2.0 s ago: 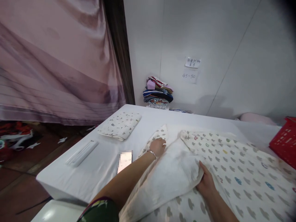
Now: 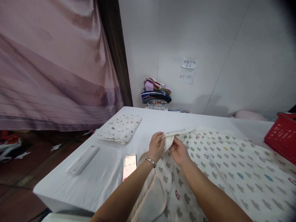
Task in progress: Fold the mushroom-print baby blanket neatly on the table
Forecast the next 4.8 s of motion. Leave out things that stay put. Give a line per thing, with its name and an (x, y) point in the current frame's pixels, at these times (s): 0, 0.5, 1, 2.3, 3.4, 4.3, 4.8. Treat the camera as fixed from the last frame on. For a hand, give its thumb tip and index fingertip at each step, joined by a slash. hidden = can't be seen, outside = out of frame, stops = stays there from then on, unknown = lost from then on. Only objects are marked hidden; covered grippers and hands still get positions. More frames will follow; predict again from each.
mushroom-print baby blanket: (213, 170) (222, 180) (231, 177) (218, 170) (224, 186) (233, 195) (238, 195)
left hand: (164, 139)/(166, 137) (170, 141)/(170, 143) (173, 144)/(173, 144) (155, 124)/(151, 126) (153, 138)/(150, 136) (177, 175)/(179, 173) (188, 170)/(189, 170)
right hand: (172, 138)/(173, 135) (179, 149)/(175, 147) (178, 142)/(175, 143) (207, 138)/(204, 128) (233, 138)/(232, 140) (241, 170)/(241, 172) (244, 173)/(240, 172)

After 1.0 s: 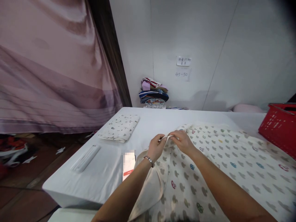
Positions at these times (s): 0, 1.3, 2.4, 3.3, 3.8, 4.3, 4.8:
mushroom-print baby blanket: (217, 163) (210, 160) (212, 173) (224, 181) (228, 181) stops
left hand: (166, 139)/(167, 139) (148, 121)/(146, 123) (146, 134)/(144, 132) (172, 167)/(174, 165) (183, 162)/(183, 162) (184, 163)/(182, 163) (183, 159)/(180, 161)
right hand: (171, 137)/(169, 137) (201, 132)/(199, 123) (224, 130)/(224, 132) (232, 159)/(233, 161) (235, 162)/(232, 161) (236, 161)/(234, 162) (238, 158)/(234, 159)

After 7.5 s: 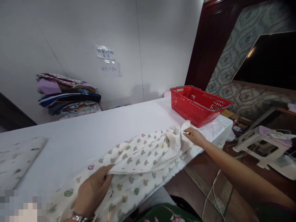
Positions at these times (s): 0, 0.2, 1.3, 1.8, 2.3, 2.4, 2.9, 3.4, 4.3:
mushroom-print baby blanket: (139, 165) (140, 166) (141, 163) (139, 166) (136, 169) (133, 170) (133, 170) (134, 169) (136, 168)
left hand: (109, 172)/(114, 166) (110, 174)/(115, 168) (112, 174)/(117, 168) (102, 171)/(106, 165) (91, 175)/(96, 175) (92, 177)/(97, 177) (92, 179)/(97, 177) (91, 184)/(97, 178) (89, 189)/(96, 180)
right hand: (185, 133)/(183, 133) (171, 134)/(169, 132) (192, 132)/(193, 136) (192, 133)/(195, 133) (175, 124)/(176, 123) (174, 129)/(174, 125) (173, 133)/(169, 131) (187, 134)/(182, 136) (167, 126)/(164, 127)

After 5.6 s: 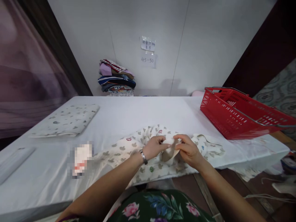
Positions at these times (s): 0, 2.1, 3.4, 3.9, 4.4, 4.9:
mushroom-print baby blanket: (155, 159) (163, 149) (156, 120) (159, 131) (157, 129) (154, 129)
left hand: (171, 145)/(167, 147) (90, 126)/(86, 130) (95, 139)/(94, 142) (101, 159)/(97, 163) (104, 160)/(103, 163) (111, 148)/(113, 149)

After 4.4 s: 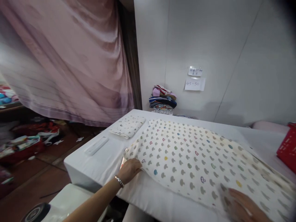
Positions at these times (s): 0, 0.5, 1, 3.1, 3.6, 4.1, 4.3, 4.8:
mushroom-print baby blanket: (197, 159) (195, 158) (187, 153) (170, 140) (168, 139) (169, 139) (173, 144) (176, 145)
smartphone with lit screen: (123, 163) (123, 163) (123, 163) (123, 163) (123, 163) (123, 163) (129, 161) (130, 158)
left hand: (143, 168)/(141, 170) (150, 160)/(151, 161) (136, 154)/(141, 150) (146, 116)/(144, 115) (142, 123)/(140, 124) (124, 157)/(121, 151) (131, 162)/(123, 151) (133, 162)/(126, 151)

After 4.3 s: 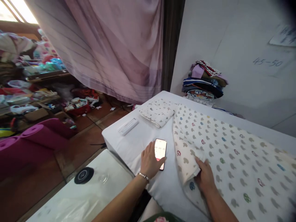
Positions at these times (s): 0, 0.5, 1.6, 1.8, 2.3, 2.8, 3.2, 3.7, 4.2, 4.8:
mushroom-print baby blanket: (231, 160) (235, 164) (215, 151) (208, 150) (211, 148) (207, 133) (191, 141) (188, 140) (188, 141) (189, 150)
smartphone with lit screen: (160, 154) (161, 150) (132, 141) stops
left hand: (163, 157)/(155, 142) (164, 156)/(157, 142) (153, 149)/(152, 144) (155, 142)/(159, 144) (152, 146)/(155, 140) (152, 144)/(154, 140) stops
right hand: (196, 157)/(195, 150) (194, 160)/(193, 151) (176, 158)/(177, 147) (158, 159)/(157, 149) (155, 161)/(153, 160) (174, 116)/(174, 118) (176, 108)/(176, 111) (177, 104)/(176, 106) (176, 106)/(176, 108) (169, 121)/(170, 121)

